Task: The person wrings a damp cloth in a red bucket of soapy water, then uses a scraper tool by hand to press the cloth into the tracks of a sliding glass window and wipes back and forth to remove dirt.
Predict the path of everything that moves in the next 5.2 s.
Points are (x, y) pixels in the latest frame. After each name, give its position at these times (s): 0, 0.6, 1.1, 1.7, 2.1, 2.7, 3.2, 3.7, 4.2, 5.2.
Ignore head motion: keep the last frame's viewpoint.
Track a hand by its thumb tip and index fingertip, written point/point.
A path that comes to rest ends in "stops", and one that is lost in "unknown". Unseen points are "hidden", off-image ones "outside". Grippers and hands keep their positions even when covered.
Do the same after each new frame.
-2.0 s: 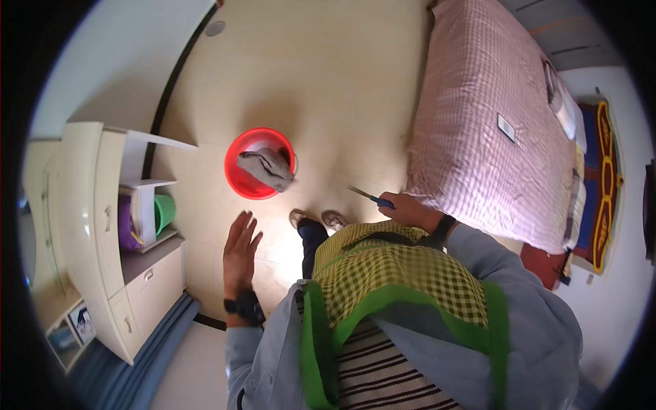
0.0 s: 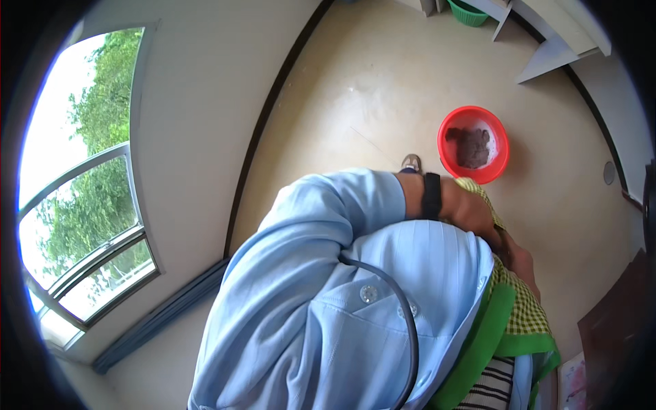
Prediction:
grey cloth: (470, 147) (470, 147) (470, 147) (470, 147) (483, 126) (481, 123) (479, 126) (484, 110) (479, 126) (491, 115)
left hand: (474, 249)/(493, 246) (441, 134)/(446, 130) (453, 62)/(460, 65) (463, 136)/(464, 140) (465, 134)/(459, 138) (462, 145)/(465, 153) (457, 132)/(456, 134) (457, 141)/(461, 142) (457, 141)/(454, 140) (456, 138)/(468, 141)
right hand: (501, 244)/(500, 230) (360, 284)/(333, 269) (357, 218)/(349, 215) (395, 191)/(393, 189) (475, 149)/(493, 138) (462, 147)/(462, 144) (484, 150)/(490, 150) (451, 147)/(456, 145) (476, 151)/(479, 148) (466, 166)/(468, 156)

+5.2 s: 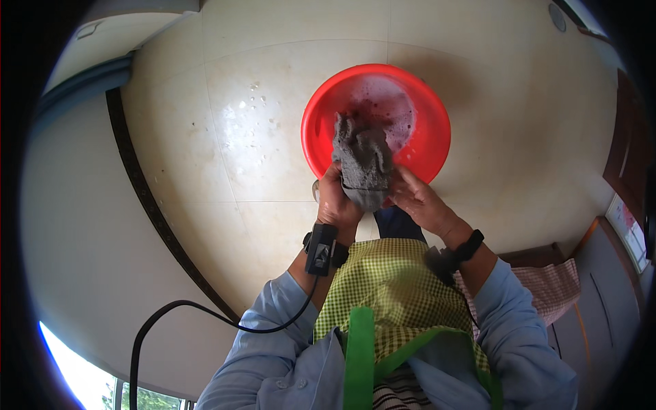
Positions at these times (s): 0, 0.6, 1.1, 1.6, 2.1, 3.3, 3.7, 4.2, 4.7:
grey cloth: (362, 162) (361, 109) (343, 158) (375, 182) (391, 171) (395, 229) (426, 204) (414, 210) (399, 175)
left hand: (343, 161)/(365, 145) (349, 168)/(350, 155) (304, 156)/(323, 156) (345, 161)/(362, 163) (401, 215)/(415, 188) (364, 167)/(387, 162) (384, 200)/(384, 177) (377, 197)/(402, 179) (395, 204)/(389, 174)
right hand: (389, 194)/(382, 171) (376, 135)/(373, 131) (329, 171)/(330, 153) (356, 150)/(366, 133) (398, 199)/(396, 159) (430, 277)/(416, 267) (457, 194)/(458, 170) (434, 148)/(406, 139) (390, 154)/(393, 142)

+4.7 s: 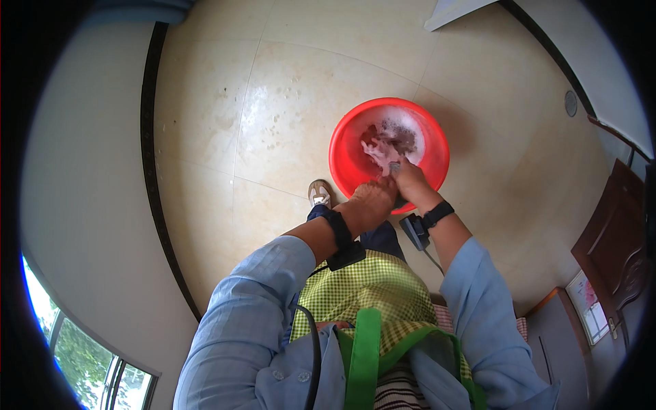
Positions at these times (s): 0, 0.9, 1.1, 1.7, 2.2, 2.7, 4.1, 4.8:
grey cloth: (396, 182) (409, 189) (405, 193) (421, 229) (424, 209) (421, 186) (63, 293) (46, 249)
left hand: (386, 204)/(388, 181) (418, 222)/(398, 197) (406, 221)/(389, 200) (404, 244)/(420, 241) (435, 247)/(420, 219) (408, 244)/(383, 199) (67, 345)/(66, 347) (67, 314)/(67, 315)
right hand: (392, 168)/(396, 160) (405, 165)/(410, 165) (400, 173)/(409, 176) (460, 215)/(437, 170) (403, 205)/(402, 195) (424, 176)/(433, 160) (40, 283)/(40, 277) unknown

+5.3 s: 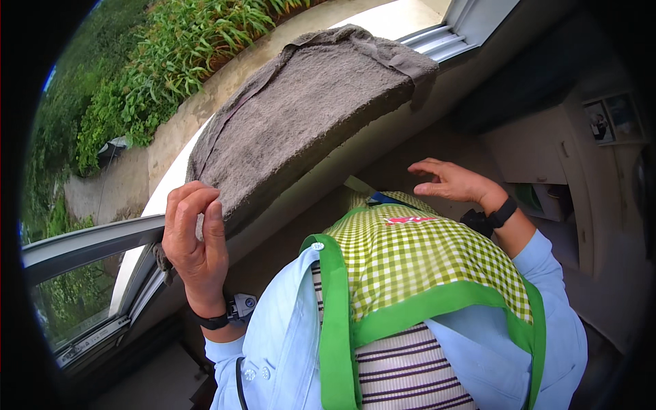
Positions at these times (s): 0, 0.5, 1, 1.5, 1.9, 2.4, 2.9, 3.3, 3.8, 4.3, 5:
grey cloth: (302, 118) (302, 118) (302, 118) (302, 118) (303, 103) (393, 79) (426, 61) (380, 86) (366, 115) stops
blue-handled metal scraper: (373, 194) (385, 185) (397, 177) (481, 114) (284, 48) (387, 43) (424, 13) (252, 49) (237, 54) stops
left hand: (213, 201)/(214, 195) (228, 196)/(226, 192) (270, 167)/(260, 141) (404, 168)/(412, 133) (283, 99)/(273, 60) (347, 77)/(366, 49) (406, 55)/(415, 32) (236, 91)/(239, 60) (227, 90)/(227, 66) stops
right hand: (417, 191)/(411, 170) (382, 205)/(372, 199) (405, 181)/(398, 174) (485, 91)/(478, 108) (361, 98)/(360, 65) (482, 12)/(477, 2) outside outside (477, 40)/(471, 18) (458, 38)/(450, 25) (474, 32)/(471, 25)

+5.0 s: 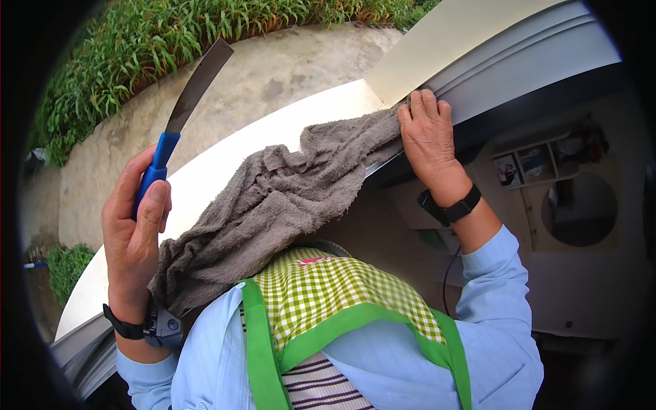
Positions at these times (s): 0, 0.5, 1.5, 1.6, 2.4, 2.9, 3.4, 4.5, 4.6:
grey cloth: (282, 200) (284, 195) (357, 153) (360, 155) (361, 152) (331, 168) (359, 151) (340, 135) (341, 132)
blue-handled metal scraper: (170, 136) (200, 150) (375, 129) (376, 121) (375, 119) (346, 137) (372, 121) (378, 130) (378, 130)
left hand: (158, 182)/(160, 147) (187, 190)/(188, 157) (350, 158)/(373, 128) (352, 152)/(376, 125) (351, 142)/(372, 120) (314, 165)/(341, 138) (350, 140)/(371, 120) (366, 149)/(378, 126) (367, 148)/(379, 126)
right hand: (409, 121)/(407, 113) (385, 142)/(379, 126) (388, 186)/(386, 177) (387, 186)/(384, 176) (390, 198)/(388, 190) (399, 208)/(397, 202) (394, 206)/(392, 199) stops

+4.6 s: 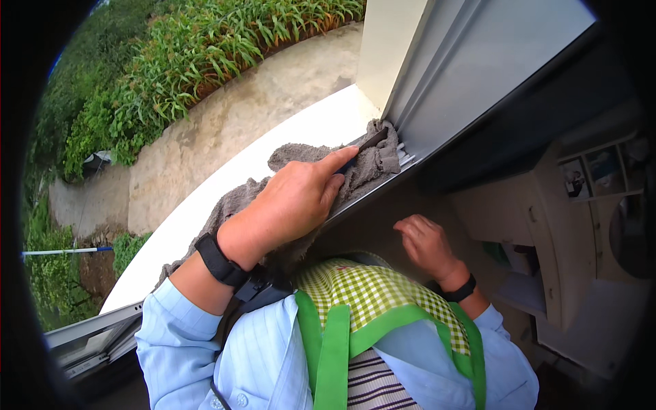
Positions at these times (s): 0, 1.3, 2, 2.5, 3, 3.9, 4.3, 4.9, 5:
grey cloth: (308, 164) (328, 194) (331, 183) (290, 174) (333, 187) (289, 167) (294, 157) (257, 200) (261, 197)
blue-handled metal scraper: (354, 156) (335, 159) (350, 146) (364, 161) (338, 159) (355, 156) (357, 145) (272, 203) (282, 200)
left hand: (338, 181)/(357, 150) (311, 179)/(347, 163) (326, 165)/(356, 149) (351, 194)/(373, 158) (323, 179)/(341, 153) (349, 165)/(359, 145) (332, 175)/(351, 143) (241, 247)/(273, 196) (249, 246)/(280, 194)
right hand: (405, 234)/(400, 228) (404, 247)/(400, 239) (406, 249)/(402, 241) (407, 252)/(403, 244) (410, 253)/(407, 244) (399, 249)/(392, 241) (398, 249)/(392, 241) (406, 252)/(402, 245) (407, 252)/(403, 245)

